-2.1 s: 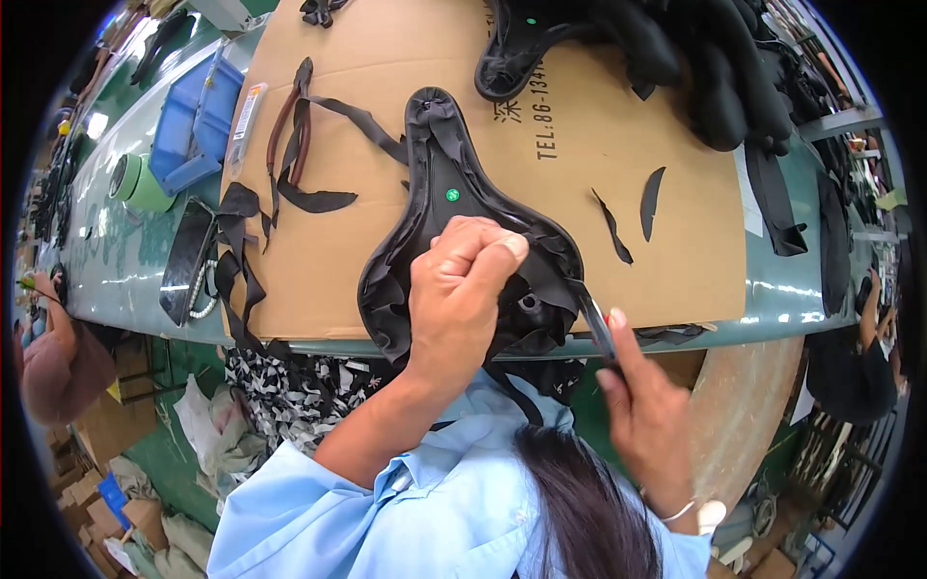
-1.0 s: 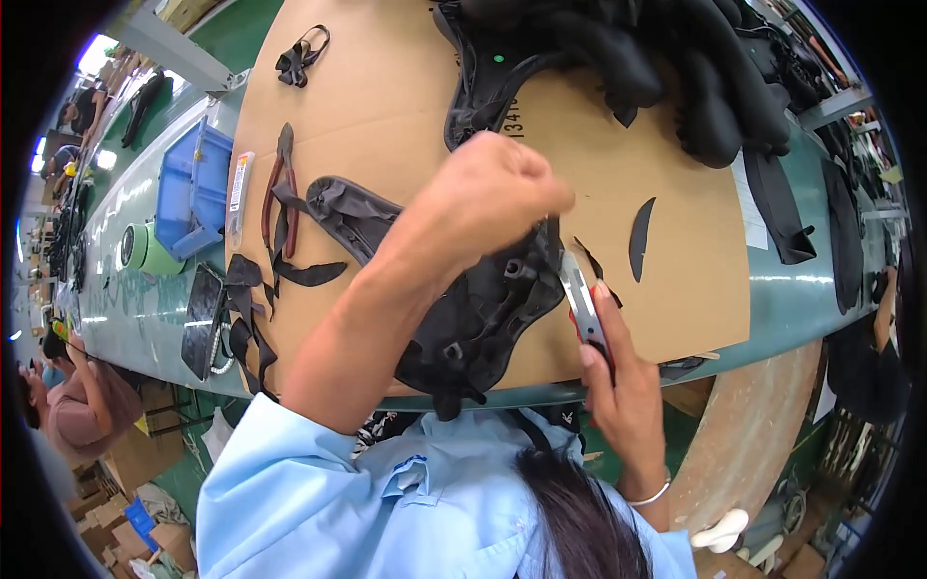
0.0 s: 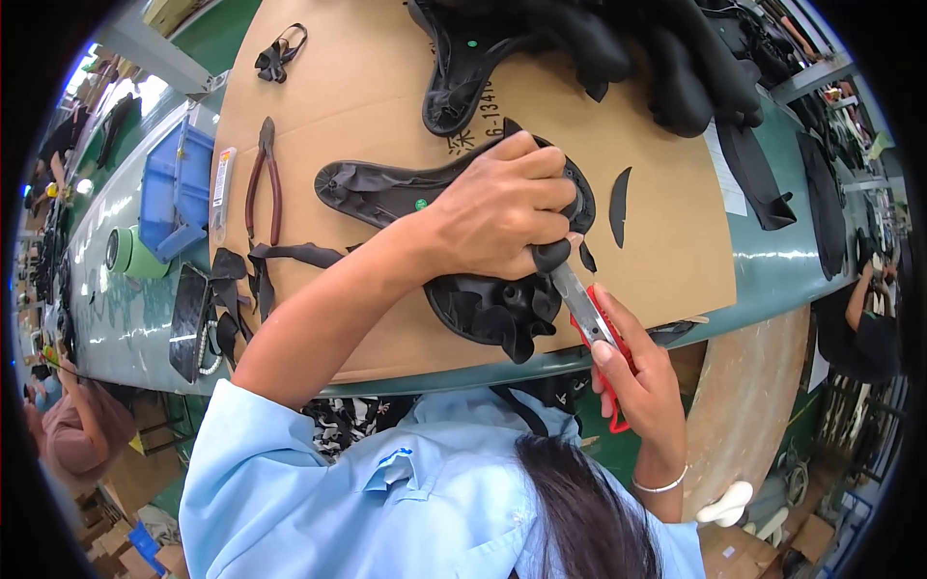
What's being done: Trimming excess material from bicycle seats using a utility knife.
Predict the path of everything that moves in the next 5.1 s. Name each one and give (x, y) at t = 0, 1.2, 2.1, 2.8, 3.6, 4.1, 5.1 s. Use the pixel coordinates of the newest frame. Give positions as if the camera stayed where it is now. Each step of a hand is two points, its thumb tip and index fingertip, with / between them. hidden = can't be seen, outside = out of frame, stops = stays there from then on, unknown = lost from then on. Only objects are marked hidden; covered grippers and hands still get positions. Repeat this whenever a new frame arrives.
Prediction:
red utility knife: (597, 333) (578, 262) (608, 383) (667, 252) (609, 267) (589, 281) (656, 377)
black bicycle seat: (471, 239) (469, 368) (465, 346) (220, 8) outside hidden hidden
black bicycle seat: (475, 46) (475, 46) (475, 46) (475, 46) (448, 241) (446, 250) (438, 264)
long black cover strip: (550, 255) (456, 237) (186, 236) (299, 229) stops
left hand: (563, 246)/(538, 230) (473, 208)/(457, 248) (175, 210)/(167, 194) (274, 4)/(288, 12) (518, 350)/(507, 369) (505, 249)/(491, 249) (518, 380)/(517, 360)
right hand: (595, 349)/(593, 296) (590, 290)/(547, 246) (577, 412)/(619, 353) (646, 257)/(660, 229) (584, 295)/(601, 268) (578, 302)/(607, 250) (644, 398)/(671, 344)

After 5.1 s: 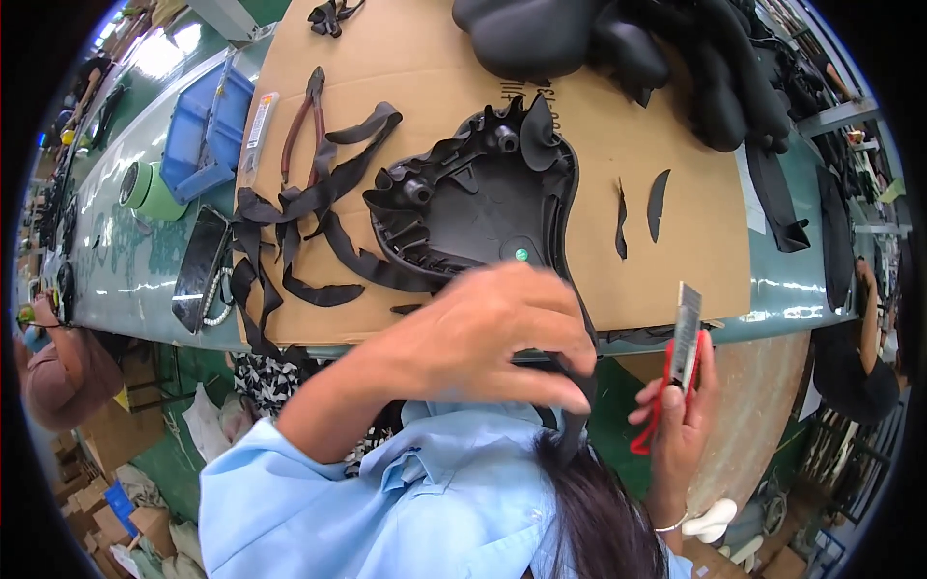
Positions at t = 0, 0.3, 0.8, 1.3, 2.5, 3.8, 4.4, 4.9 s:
red utility knife: (678, 368) (578, 360) (623, 348) (576, 363) (650, 295) (606, 257) (600, 289) (585, 302)
black bicycle seat: (492, 224) (491, 224) (496, 226) (522, 236) (497, 249) (499, 188) (505, 176) (475, 179)
long black cover strip: hidden hidden hidden hidden hidden (505, 170) (520, 113) (553, 168)
left hand: (560, 350)/(561, 328) (500, 288)/(497, 277) (522, 280)/(514, 271) (580, 249)/(571, 243) (581, 281)/(554, 284) (544, 57)/(535, 77) outside/(559, 14) (559, 144)/(537, 143)
right hand: (666, 386)/(693, 338) (585, 389)/(586, 342) (647, 376)/(633, 324) (588, 365)/(584, 311) (648, 312)/(673, 255) (608, 276)/(623, 214) (601, 311)/(613, 243) (580, 320)/(593, 265)

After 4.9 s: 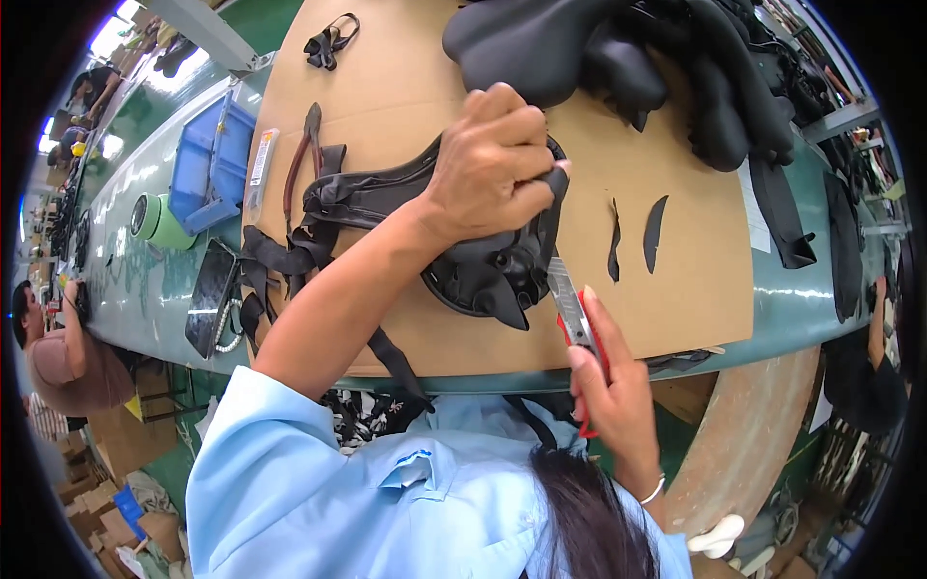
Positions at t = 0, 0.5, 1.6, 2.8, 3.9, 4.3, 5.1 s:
red utility knife: (578, 336) (636, 286) (605, 406) (708, 284) (641, 314) (564, 244) (649, 376)
black bicycle seat: (463, 224) (500, 336) (515, 364) outside outside hidden hidden
black bicycle seat: (524, 46) (524, 46) (524, 46) (534, 11) (485, 232) (467, 229) (477, 227)
long black cover strip: (553, 195) (451, 226) (300, 244) (364, 199) stops
left hand: (549, 182)/(526, 182) (447, 215)/(442, 214) (111, 199)/(159, 243) (567, 74)/(534, 5) (550, 228)/(525, 237) (523, 237)/(509, 244) (532, 365)/(530, 346)
right hand: (572, 355)/(586, 299) (636, 314)/(615, 257) (584, 437)/(615, 388) (679, 282)/(703, 259) (624, 334)/(632, 313) (588, 286)/(571, 220) (640, 396)/(662, 347)

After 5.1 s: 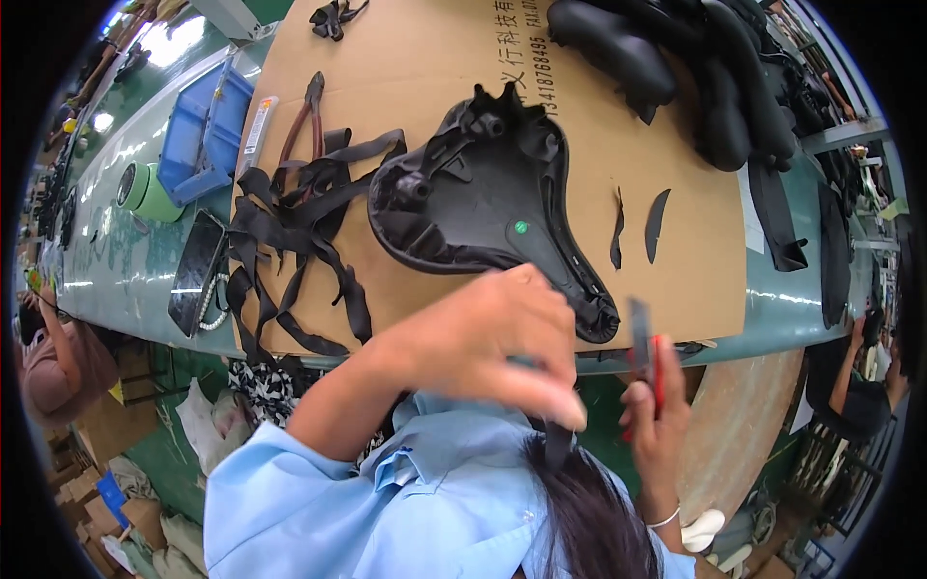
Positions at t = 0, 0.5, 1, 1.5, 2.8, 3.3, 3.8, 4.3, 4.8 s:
red utility knife: (646, 368) (606, 320) (651, 334) (544, 380) (613, 298) (607, 322) (603, 281) (574, 312) (605, 298)
black bicycle seat: (490, 206) (489, 204) (497, 230) (497, 229) (488, 257) (469, 258) (481, 244) (482, 238) (452, 220)
long black cover strip: hidden hidden hidden hidden hidden (549, 268) (512, 147) (542, 119) (514, 127)
left hand: (542, 352)/(538, 332) (523, 262)/(510, 254) (557, 283)/(547, 275) (583, 252)/(572, 249) (564, 286)/(557, 291) (516, 258)/(525, 264) (541, 33)/(546, 73) (559, 32)/(577, 72) (540, 220)/(538, 204)
right hand: (636, 387)/(660, 339) (616, 343)/(580, 306) (649, 358)/(669, 296) (555, 375)/(563, 318) (638, 344)/(630, 281) (613, 356)/(628, 302) (608, 307)/(621, 250) (573, 345)/(599, 286) (600, 309)/(592, 257)

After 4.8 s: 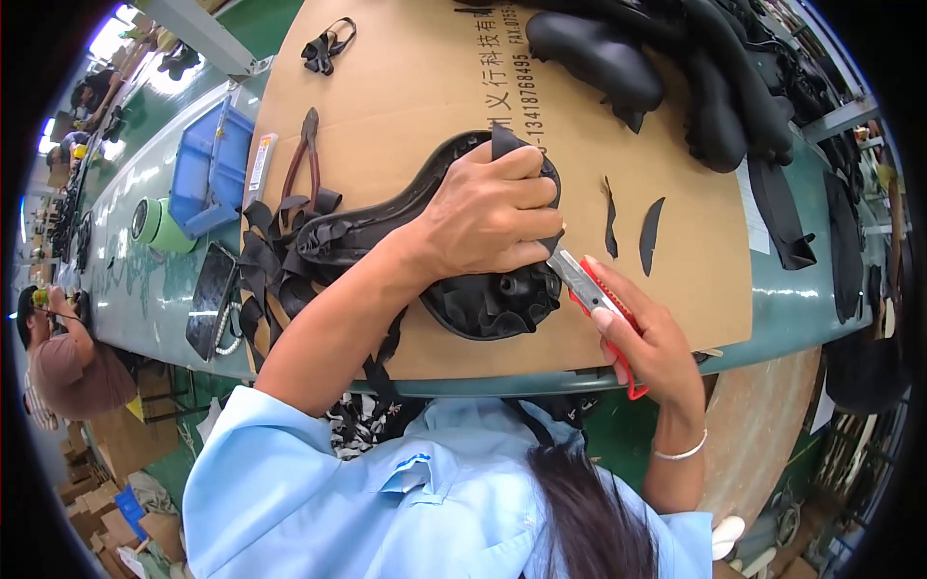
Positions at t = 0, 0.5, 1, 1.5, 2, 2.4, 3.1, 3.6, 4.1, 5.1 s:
red utility knife: (603, 310) (628, 307) (614, 330) (596, 413) (658, 218) (678, 275) (666, 293) (642, 315) (594, 293) (669, 384)
black bicycle seat: (456, 239) (480, 258) (505, 372) (529, 355) (489, 298) outside outside outside hidden hidden
black bicycle seat: (601, 65) (601, 65) (601, 65) (601, 65) (601, 65) (601, 65) (511, 207) (499, 234) (488, 240) (510, 254)
long black cover strip: (507, 145) (480, 178) (497, 192) (285, 196) (395, 148) stops
left hand: (534, 237)/(529, 221) (447, 154)/(458, 161) (423, 52)/(431, 121) (72, 200)/(75, 204) (471, 235)/(468, 224) (441, 37)/(430, 12) (457, 150)/(454, 145) (569, 254)/(550, 253) (542, 267)/(525, 274) (540, 331)/(540, 304)
right hand: (598, 321)/(589, 269) (622, 329)/(630, 271) (633, 365)/(614, 301) (584, 436)/(617, 385) (610, 263)/(657, 201) (660, 280)/(681, 252) (656, 290)/(673, 269) (615, 340)/(636, 311) (605, 328)/(606, 268) (656, 398)/(682, 352)

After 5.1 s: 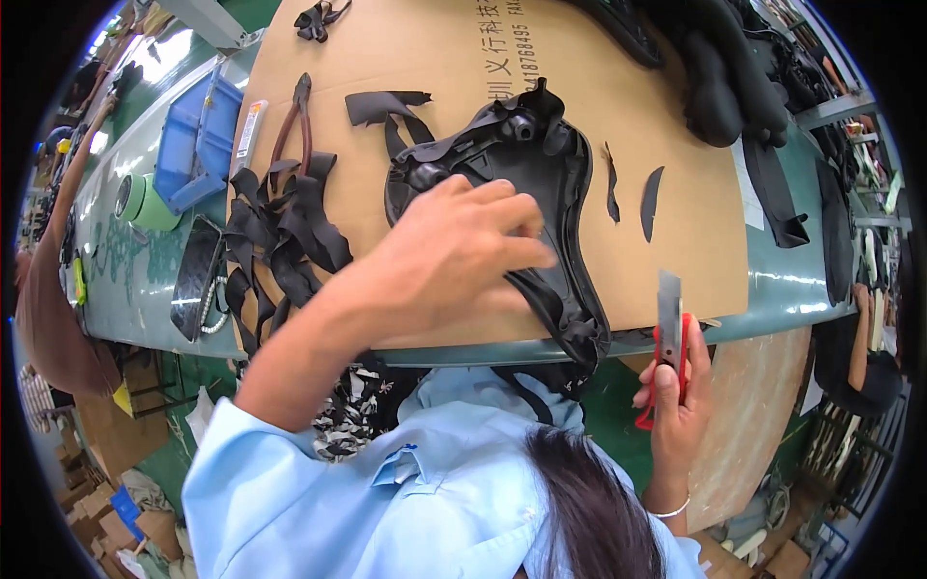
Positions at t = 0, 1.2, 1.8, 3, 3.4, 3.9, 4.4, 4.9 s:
red utility knife: (669, 352) (653, 345) (546, 382) (604, 228) (618, 278) (618, 243) (617, 261) (604, 295)
black bicycle seat: (507, 217) (497, 226) (500, 227) (492, 224) (497, 231) (480, 227) (512, 224) (550, 201)
long black cover strip: hidden hidden hidden (546, 209) (544, 213) (569, 208) (553, 160) (636, 122)
left hand: (540, 296)/(539, 268) (569, 283)/(563, 274) (608, 233)/(595, 237) (542, 227)/(525, 209) (506, 174)/(498, 195) (555, 216)/(536, 203) (574, 167)/(546, 182) (622, 70)/(637, 90)
right hand: (657, 366)/(680, 320) (655, 359)/(672, 302) (543, 392)/(562, 324) (640, 259)/(611, 193) (649, 330)/(624, 263) (632, 275)/(622, 215) (622, 290)/(635, 232) (593, 320)/(617, 265)

